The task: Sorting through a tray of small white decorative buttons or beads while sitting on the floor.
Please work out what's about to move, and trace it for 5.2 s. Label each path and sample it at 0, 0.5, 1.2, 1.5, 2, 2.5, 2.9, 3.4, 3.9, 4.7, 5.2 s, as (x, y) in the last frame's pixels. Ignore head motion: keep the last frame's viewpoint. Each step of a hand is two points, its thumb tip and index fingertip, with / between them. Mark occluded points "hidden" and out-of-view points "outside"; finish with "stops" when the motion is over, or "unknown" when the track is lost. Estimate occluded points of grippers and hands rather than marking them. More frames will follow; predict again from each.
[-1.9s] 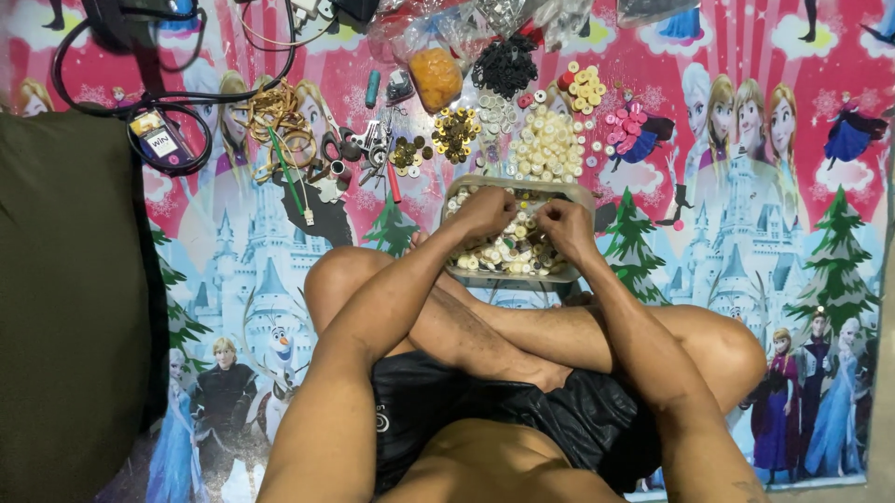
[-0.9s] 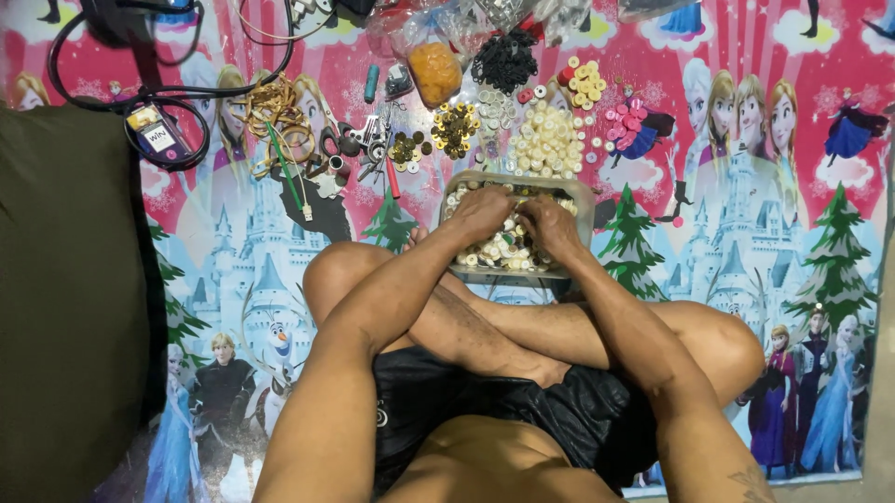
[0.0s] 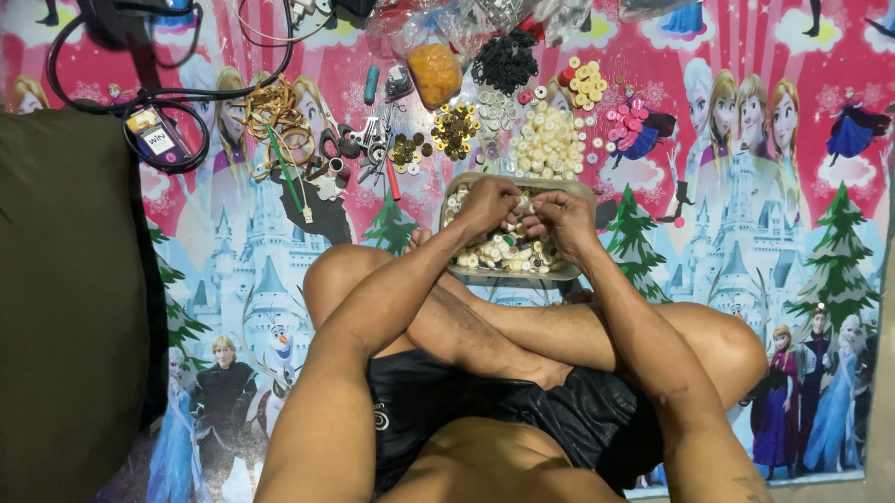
cream button: (526, 203) (528, 206) (531, 210) (533, 212) (529, 208) (524, 207) (519, 205) (541, 172) (561, 142) hidden hidden
left hand: (517, 202)/(523, 197) (522, 221)/(524, 219) (530, 212)/(523, 211) (528, 209)/(525, 205) (524, 212)/(525, 202) (519, 201)/(532, 196) (516, 203)/(532, 195) (530, 186)/(547, 182) (494, 149)/(509, 146) (481, 141)/(497, 136) (511, 175)/(524, 177)
right hand: (535, 202)/(534, 199) (534, 205)/(533, 199) (529, 204)/(524, 196) (534, 201)/(522, 195) (542, 201)/(538, 194) (554, 194)/(549, 176) (521, 212)/(522, 196) (535, 192)/(538, 188) (558, 151)/(560, 142) (503, 203)/(501, 196) (539, 211)/(540, 209)

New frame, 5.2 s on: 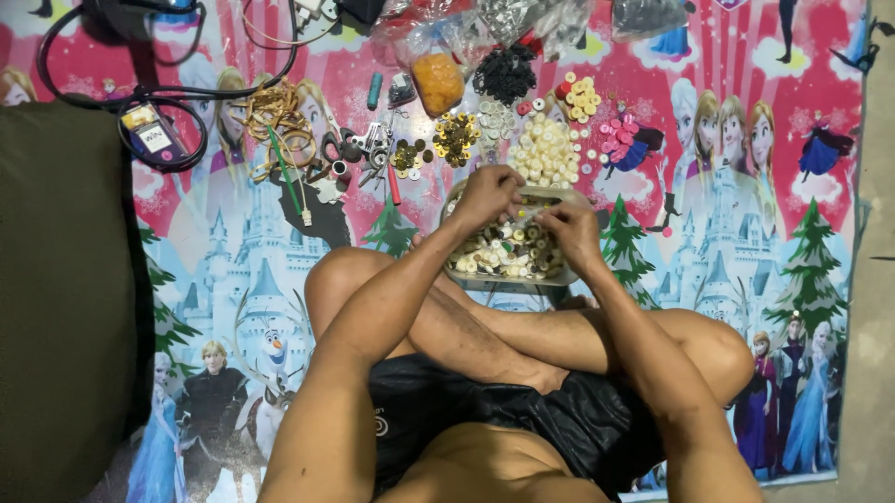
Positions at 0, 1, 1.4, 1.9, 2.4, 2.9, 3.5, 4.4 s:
left hand: (512, 182)/(524, 185) (523, 214)/(526, 218) (514, 204)/(524, 209) (515, 220)/(532, 224) (523, 221)/(535, 219) (526, 214)/(531, 215) (475, 146)/(480, 142) (483, 148)/(487, 145)
right hand: (536, 219)/(538, 217) (542, 263)/(548, 262) (550, 246)/(544, 241) (533, 227)/(533, 217) (541, 216)/(537, 211) (529, 215)/(532, 208) (493, 160)/(491, 155) (475, 231)/(469, 214)

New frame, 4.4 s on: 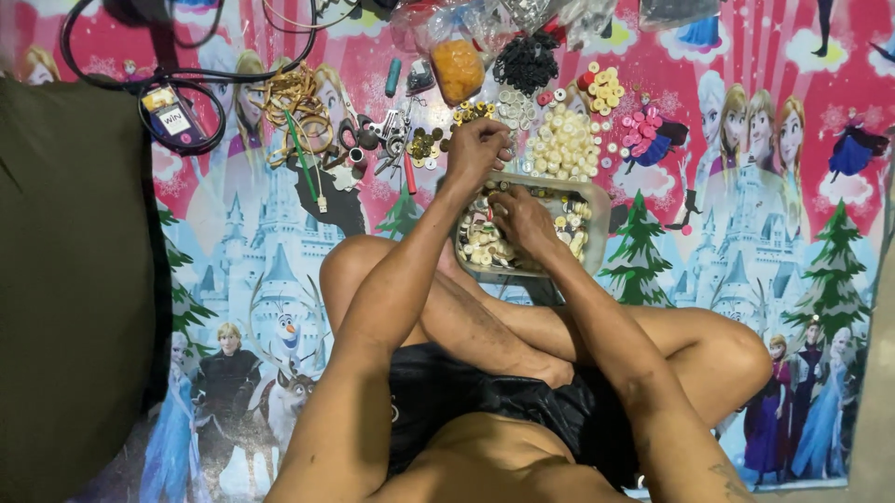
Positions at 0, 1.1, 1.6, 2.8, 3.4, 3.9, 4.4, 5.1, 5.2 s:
cream button: hidden (554, 204) (580, 171) hidden hidden hidden hidden hidden hidden
left hand: (505, 134)/(510, 131) (530, 196)/(541, 191) (534, 184)/(539, 187) (521, 244)/(532, 242) (512, 221)/(514, 221) (510, 219)/(510, 225) (540, 215)/(540, 229) (544, 231)/(550, 230) (548, 232)/(551, 229)
right hand: (493, 220)/(487, 202) (558, 207)/(553, 194) (585, 176)/(586, 167) (555, 260)/(560, 256) (539, 265)/(529, 263) (541, 274)/(544, 272) (550, 242)/(542, 237) (553, 232)/(549, 218) (553, 234)/(550, 219)

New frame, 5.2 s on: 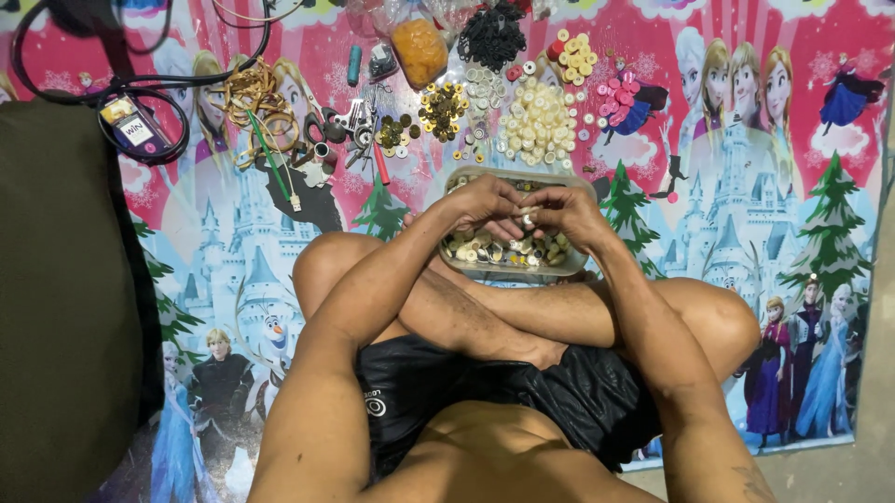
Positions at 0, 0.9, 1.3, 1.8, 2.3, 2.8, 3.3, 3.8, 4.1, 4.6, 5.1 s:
cream button: (527, 215) (523, 207) (526, 204) (522, 205) (535, 198) (560, 122) hidden hidden hidden hidden hidden
left hand: (523, 214)/(528, 211) (516, 206)/(522, 194) (521, 197)/(526, 193) (518, 201)/(524, 196) (526, 187)/(525, 194) (510, 191)/(513, 184) (503, 173)/(503, 167) (502, 167)/(503, 161) (493, 197)/(493, 200) (484, 205)/(486, 210) (498, 210)/(493, 207)
right hand: (528, 216)/(524, 201) (528, 204)/(528, 200) (525, 208)/(529, 202) (523, 208)/(524, 198) (536, 199)/(536, 192) (559, 134)/(557, 126) (559, 127)/(555, 106) (627, 153)/(618, 200) (508, 269)/(517, 282) (537, 221)/(535, 229) (564, 190)/(557, 206)

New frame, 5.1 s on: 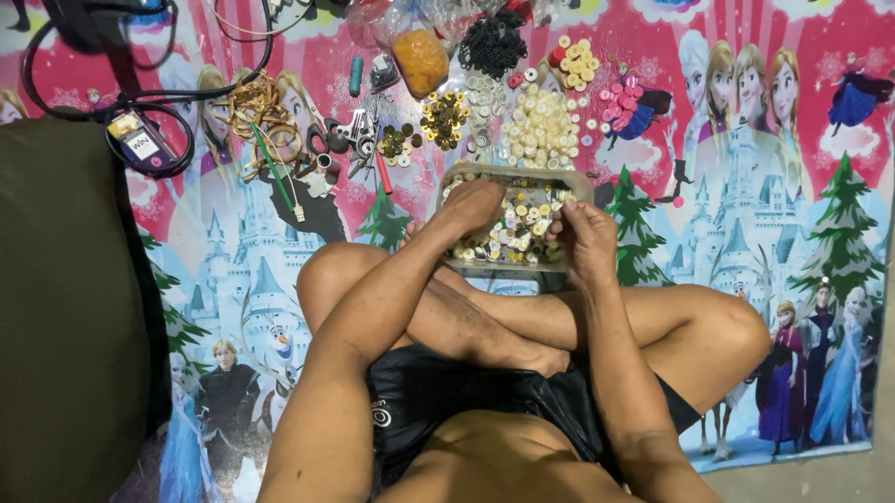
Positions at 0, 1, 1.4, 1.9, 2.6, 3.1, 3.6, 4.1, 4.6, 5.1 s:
right hand: (565, 200)/(559, 217) (566, 187)/(561, 219) (566, 189)/(560, 221) (562, 191)/(557, 224) (538, 193)/(541, 220) (524, 193)/(527, 218) (517, 196)/(521, 213) (518, 210)/(517, 205) (507, 225)/(506, 211) (503, 219)/(507, 213)

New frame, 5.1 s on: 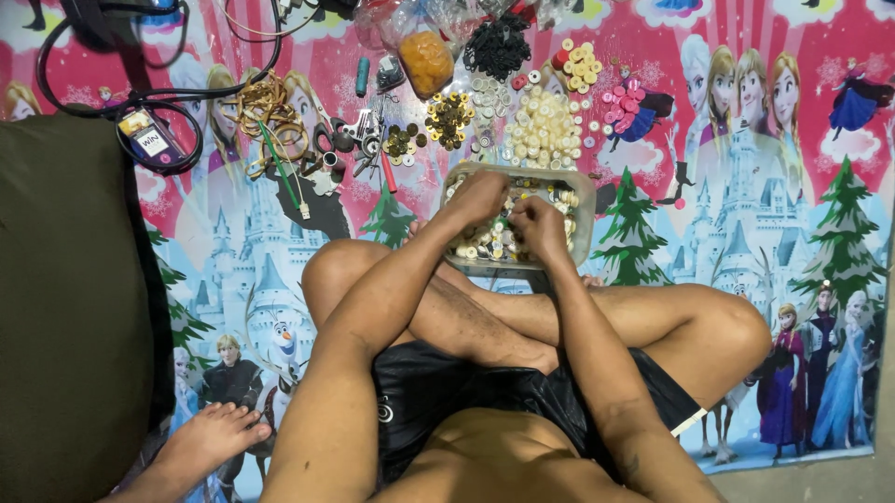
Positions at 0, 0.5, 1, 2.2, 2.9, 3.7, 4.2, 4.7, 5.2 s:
cream button: hidden (518, 198) (520, 199) (564, 127) hidden hidden hidden hidden hidden
left hand: (503, 202)/(504, 204) (513, 195)/(517, 193) (513, 197)/(513, 197) (506, 165)/(510, 168) (516, 172)/(517, 174) stops
right hand: (507, 218)/(511, 212) (525, 205)/(525, 195) (530, 201)/(526, 191) (564, 131)/(563, 133) (550, 175)/(536, 157) (526, 179)/(530, 173) (528, 178)/(533, 165) (525, 179)/(527, 167) (525, 182)/(527, 170)

